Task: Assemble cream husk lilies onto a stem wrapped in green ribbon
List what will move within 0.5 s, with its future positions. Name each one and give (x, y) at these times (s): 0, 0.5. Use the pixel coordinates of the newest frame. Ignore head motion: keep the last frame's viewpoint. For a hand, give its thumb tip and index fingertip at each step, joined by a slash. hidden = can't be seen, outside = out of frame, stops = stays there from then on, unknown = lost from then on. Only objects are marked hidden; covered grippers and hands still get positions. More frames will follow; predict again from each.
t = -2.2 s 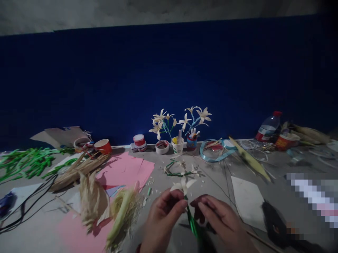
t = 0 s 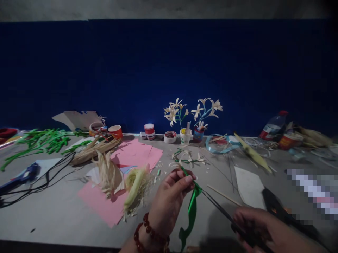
cream husk lily with green-wrapped stem: (183, 169) (186, 178)
green satin ribbon: (191, 218) (201, 230)
left hand: (192, 177)/(185, 177) (199, 189)/(190, 190)
right hand: (237, 246)/(245, 242) outside/(249, 241)

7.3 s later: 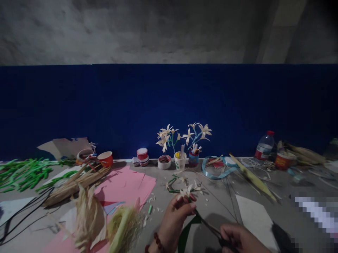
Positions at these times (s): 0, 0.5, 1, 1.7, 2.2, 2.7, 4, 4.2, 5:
cream husk lily with green-wrapped stem: (188, 195) (187, 194) (187, 196) (182, 193) (181, 196) (181, 198) (186, 200) stops
green satin ribbon: (185, 232) (184, 230) (183, 234) (160, 250) outside stops
black-handled scissors: hidden hidden (214, 236) (207, 235) (202, 234) (201, 229) (208, 239) hidden hidden
left hand: (195, 205)/(193, 201) (194, 203)/(191, 201) (194, 205)/(192, 200) (184, 193)/(179, 195) (182, 195)/(177, 197) (182, 197)/(178, 198) (190, 201)/(187, 210) (192, 203)/(190, 212) (197, 208)/(193, 213)

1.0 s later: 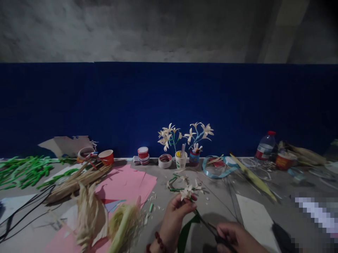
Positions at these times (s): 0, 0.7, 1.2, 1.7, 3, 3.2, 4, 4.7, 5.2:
green satin ribbon: (185, 232) (162, 248) outside stops
black-handled scissors: (215, 235) (208, 233) (203, 233) (203, 227) (209, 237) hidden hidden hidden hidden
left hand: (196, 204)/(194, 199) (186, 192)/(180, 194) (183, 194)/(178, 196) (184, 196)/(179, 197) (191, 200)/(189, 209) (193, 202)/(191, 211) (199, 207)/(194, 212) (200, 209)/(196, 209) (203, 212)/(200, 214)

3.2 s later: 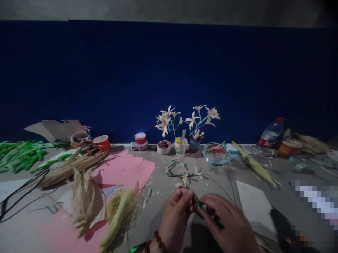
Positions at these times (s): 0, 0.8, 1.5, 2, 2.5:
left hand: (194, 190)/(191, 198) (200, 196)/(194, 200) (201, 198)/(196, 197) (204, 202)/(200, 203) (204, 204)/(197, 202)
right hand: (206, 210)/(201, 204) (208, 210)/(201, 207) (207, 206)/(206, 207) (207, 203)/(209, 210) (208, 204)/(209, 214)

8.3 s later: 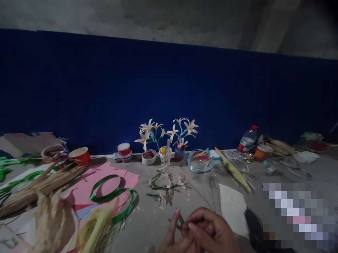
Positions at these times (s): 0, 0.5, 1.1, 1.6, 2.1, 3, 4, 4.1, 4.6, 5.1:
thin dark floral wire: hidden (214, 185) (211, 185) (211, 181) (219, 192) (179, 219) (178, 224) (178, 225) (177, 227) (180, 232)
left hand: (197, 246)/(209, 242) (165, 230)/(182, 215) (156, 230)/(171, 220) (152, 229)/(164, 229) unknown
right hand: (189, 226)/(185, 227) (223, 196)/(218, 197) (208, 206)/(208, 202) (206, 189)/(206, 187) (221, 189)/(226, 193) (186, 229)/(183, 230) (178, 228)/(182, 238) (178, 227)/(183, 239) (187, 233)/(190, 250) (187, 231)/(188, 250)

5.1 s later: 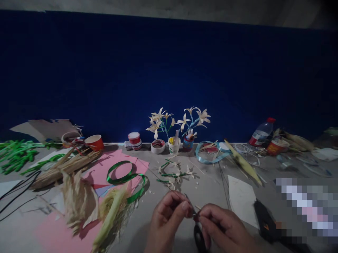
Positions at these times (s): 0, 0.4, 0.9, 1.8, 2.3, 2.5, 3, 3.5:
thin dark floral wire: (193, 215) (194, 215) (182, 205) (184, 217) (183, 205) (187, 199) (204, 197) (226, 199)
left hand: (188, 199)/(189, 207) (192, 206)/(190, 221) (181, 199)/(182, 215) (179, 203)/(188, 216) (187, 214)/(193, 227) (191, 216)/(200, 227) (203, 212)/(205, 215) (231, 227)/(232, 225)
right hand: (199, 215)/(199, 231) (199, 218)/(202, 237) (214, 203)/(203, 210) (208, 214)/(203, 203) (205, 211)/(205, 215) (224, 192)/(224, 193) (237, 190)/(223, 180) (234, 203)/(208, 182)

